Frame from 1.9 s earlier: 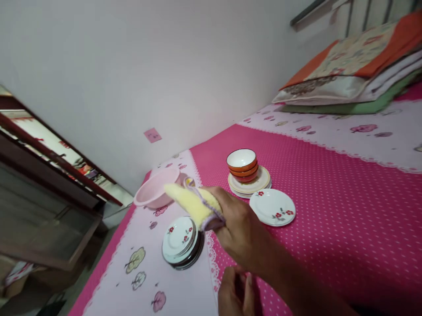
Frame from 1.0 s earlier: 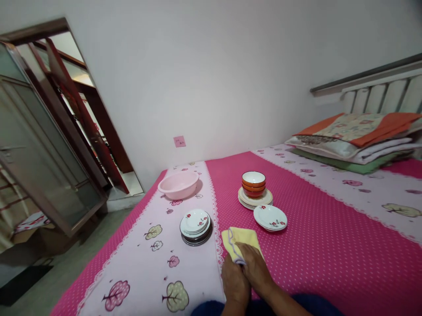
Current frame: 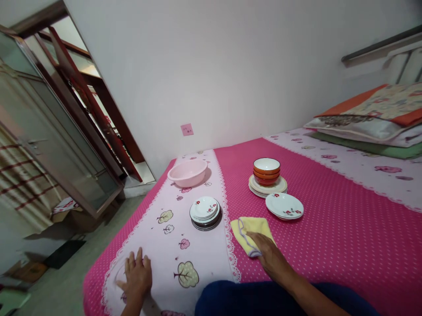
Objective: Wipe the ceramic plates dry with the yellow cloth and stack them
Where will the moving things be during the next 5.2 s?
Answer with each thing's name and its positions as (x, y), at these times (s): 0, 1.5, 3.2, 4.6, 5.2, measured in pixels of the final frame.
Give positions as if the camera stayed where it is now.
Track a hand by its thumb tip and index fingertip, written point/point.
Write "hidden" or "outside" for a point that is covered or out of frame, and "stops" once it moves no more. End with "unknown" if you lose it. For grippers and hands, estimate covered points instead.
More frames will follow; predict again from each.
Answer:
yellow cloth with purple trim: (251, 234) (248, 222) hidden (221, 212) (243, 205)
white plate with red flowers: (205, 208) (201, 206) (228, 203) (233, 199) (227, 203)
left hand: (143, 254)/(141, 247) (191, 196)/(188, 196) (212, 199)/(217, 193) (232, 206)/(231, 202) (215, 200)/(223, 193)
right hand: (258, 250)/(244, 234) (246, 225)/(246, 226) unknown

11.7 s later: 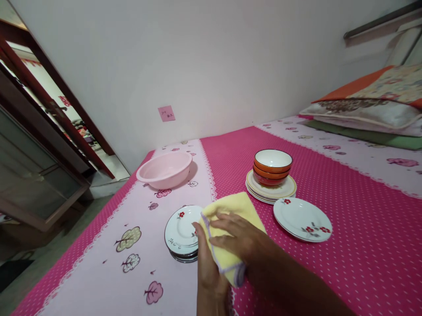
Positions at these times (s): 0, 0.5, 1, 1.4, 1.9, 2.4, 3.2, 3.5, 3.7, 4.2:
yellow cloth with purple trim: (229, 230) (248, 219) (256, 213) (266, 207) (245, 214) (208, 246) (208, 275) (247, 234) (268, 197) (243, 228)
white plate with red flowers: (229, 228) (224, 223) (220, 224) (230, 234) (227, 223) (216, 219) (212, 229) (210, 233) (219, 234) (252, 265)
left hand: (199, 219)/(225, 211) (200, 219)/(210, 206) (206, 222)/(204, 211) (214, 231)/(206, 212) (208, 218)/(205, 207) (200, 234)/(205, 233) unknown
right hand: (230, 249)/(210, 242) (258, 228)/(243, 221) unknown

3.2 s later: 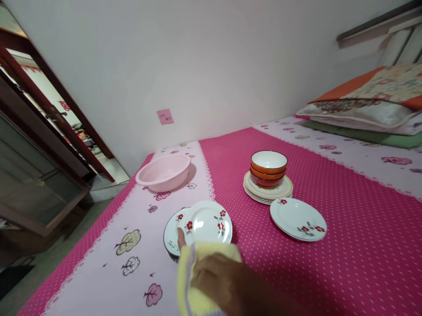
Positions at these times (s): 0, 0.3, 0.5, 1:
yellow cloth with purple trim: (204, 276) (240, 235) (260, 199) (238, 229)
white plate with red flowers: (209, 231) (207, 235) (216, 236) (247, 265)
right hand: (201, 307)/(191, 294) (246, 229)/(230, 212) (263, 205)/(251, 183) (239, 247)/(219, 228)

